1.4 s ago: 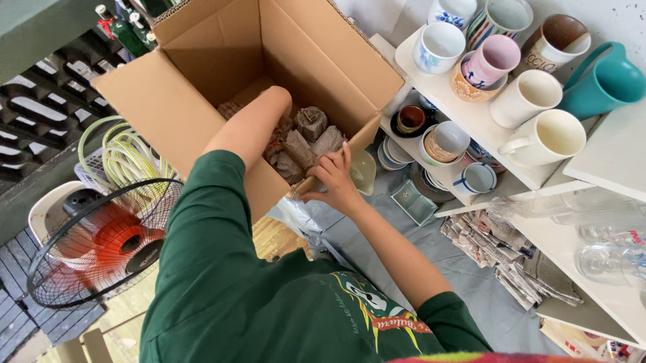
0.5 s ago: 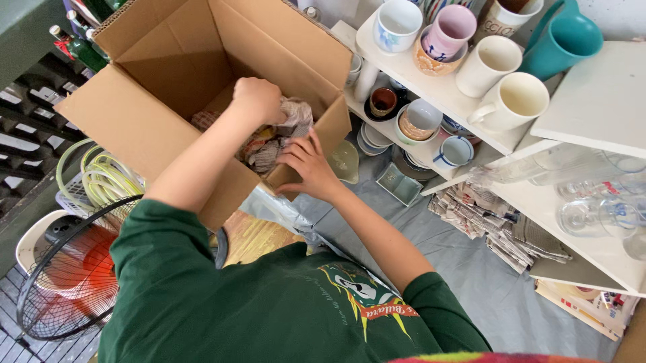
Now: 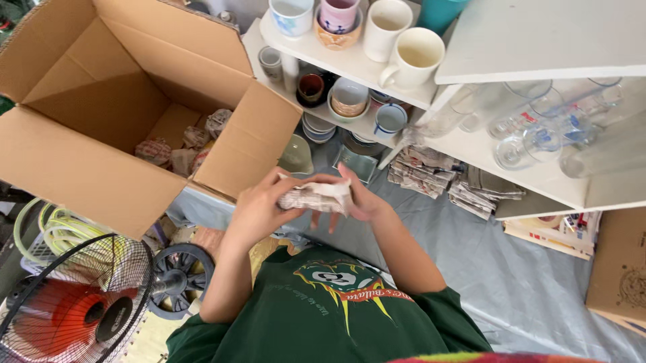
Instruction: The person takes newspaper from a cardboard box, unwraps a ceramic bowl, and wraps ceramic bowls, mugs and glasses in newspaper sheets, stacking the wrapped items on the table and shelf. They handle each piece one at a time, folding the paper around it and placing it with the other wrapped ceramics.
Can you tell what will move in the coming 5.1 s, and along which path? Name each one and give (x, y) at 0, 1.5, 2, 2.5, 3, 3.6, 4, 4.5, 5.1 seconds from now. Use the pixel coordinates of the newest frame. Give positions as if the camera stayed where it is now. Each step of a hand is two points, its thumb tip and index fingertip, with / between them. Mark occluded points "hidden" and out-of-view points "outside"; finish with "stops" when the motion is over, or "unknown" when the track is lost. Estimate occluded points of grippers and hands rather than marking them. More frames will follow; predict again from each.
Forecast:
colour-printed newspaper sheet: (316, 198) (440, 211) (433, 217) (418, 193) (413, 206) (401, 208) stops
small clear glass: hidden hidden hidden (414, 217) (490, 123) (461, 102) (458, 106) (453, 111) (448, 118)
left hand: (303, 210)/(302, 184) (395, 197)/(403, 198) (387, 201)/(395, 201) (373, 195)/(385, 196) (370, 202)/(378, 204) (365, 202)/(372, 206) (366, 203)/(372, 208) (366, 202)/(373, 207) (359, 202)/(370, 204)
right hand: (342, 171)/(306, 180) (480, 222)/(476, 215) (431, 222)/(444, 213) (422, 215)/(428, 210) (499, 129)/(512, 123) (454, 112)/(459, 104) (450, 116)/(453, 113) (446, 117)/(447, 118) (460, 219)/(467, 210)

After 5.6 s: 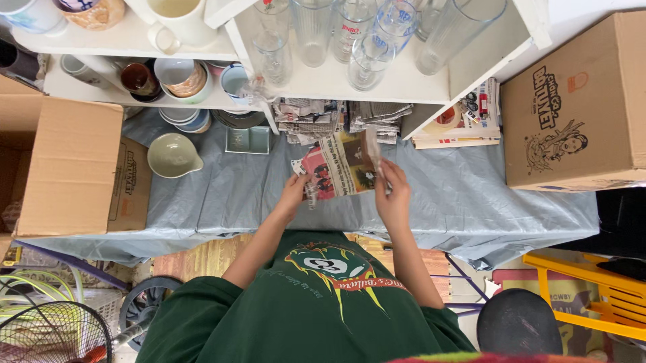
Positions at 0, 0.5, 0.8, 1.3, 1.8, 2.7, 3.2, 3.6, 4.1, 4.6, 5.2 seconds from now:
colour-printed newspaper sheet: (339, 166) (342, 175) (358, 133) (373, 118) (374, 110) stops
crumpled black-and-white newspaper sheet: hidden hidden hidden hidden hidden (55, 145) (55, 145) (58, 153) outside (158, 186) (361, 176)
open cardboard box: (59, 171) (59, 171) (59, 171) (59, 171) (59, 171) (27, 174) (71, 167) (57, 178) (34, 149) stops
left hand: (307, 175)/(312, 175) (327, 177)/(334, 175) (326, 150)/(331, 147) (280, 189)/(288, 183) (237, 194)/(244, 185) (15, 167)/(5, 155) (99, 155)/(93, 147) (113, 160)/(101, 148) (2, 188)/outside (213, 215)/(200, 162) (348, 174)/(346, 167)
right hand: (381, 180)/(380, 165) (351, 194)/(362, 170) (379, 126)/(388, 112) (352, 96)/(354, 82) (357, 100)/(361, 82) (114, 220)/(93, 193) (140, 224)/(134, 202) (129, 229)/(120, 207) (80, 208)/(59, 171) (234, 179)/(229, 153) (353, 172)/(361, 150)

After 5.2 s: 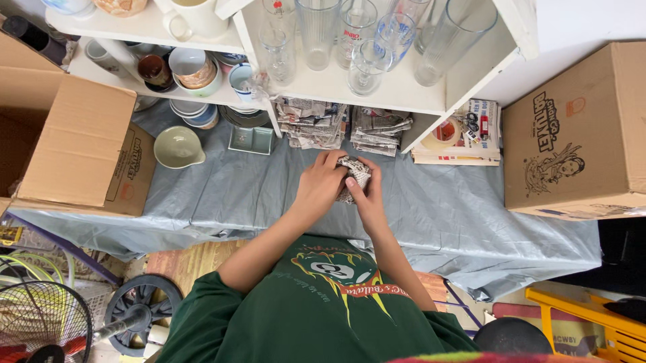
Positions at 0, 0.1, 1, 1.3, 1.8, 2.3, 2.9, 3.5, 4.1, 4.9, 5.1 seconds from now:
crumpled black-and-white newspaper sheet: (352, 176) (358, 176) (353, 188) (353, 186) (372, 198) (360, 202) (358, 200) (337, 207) (321, 182) (336, 173) (334, 177)
small beige ceramic cup: hidden hidden hidden hidden hidden hidden (361, 169) (333, 180) (274, 176) (215, 165) (205, 155)
left hand: (344, 181)/(343, 174) (349, 177)/(347, 171) (348, 183)/(338, 167) (345, 176)/(335, 172) (348, 186)/(348, 172) (342, 188)/(334, 170) (313, 155)/(313, 159) (341, 199)/(324, 164) (289, 189)/(262, 169) (230, 167)/(198, 156) (223, 156)/(190, 147)
right hand: (350, 180)/(359, 159) (356, 177)/(363, 159) (364, 173)/(369, 152) (388, 167)/(375, 153) (400, 167)/(370, 151) (382, 171)/(367, 154) (380, 177)/(368, 162) (346, 176)/(333, 167) (348, 177)/(335, 173) (368, 176)/(357, 175) (367, 178)/(357, 177)

